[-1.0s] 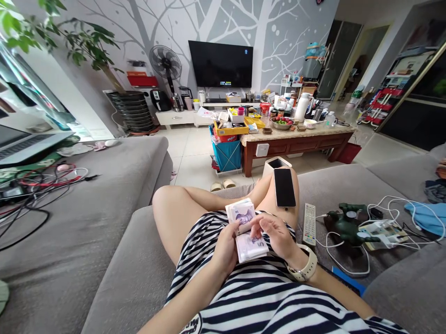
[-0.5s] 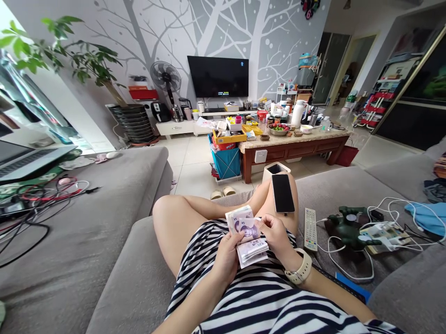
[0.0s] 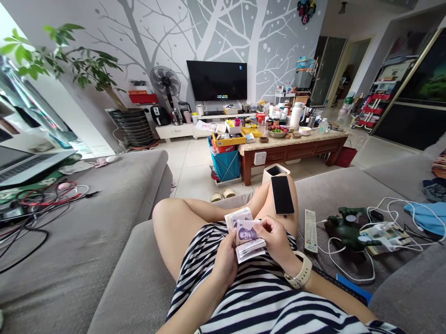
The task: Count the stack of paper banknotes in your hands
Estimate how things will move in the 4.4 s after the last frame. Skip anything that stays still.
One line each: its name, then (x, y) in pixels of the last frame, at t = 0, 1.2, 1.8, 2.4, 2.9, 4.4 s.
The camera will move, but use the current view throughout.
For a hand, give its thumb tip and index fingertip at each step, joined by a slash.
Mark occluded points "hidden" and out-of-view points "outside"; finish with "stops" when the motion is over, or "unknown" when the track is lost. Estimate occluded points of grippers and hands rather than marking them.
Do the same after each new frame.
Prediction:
right hand: (254, 224)/(260, 234) (254, 228)/(251, 235) (256, 226)/(258, 239) (257, 226)/(261, 239) (258, 225)/(256, 241) (254, 226)/(255, 231)

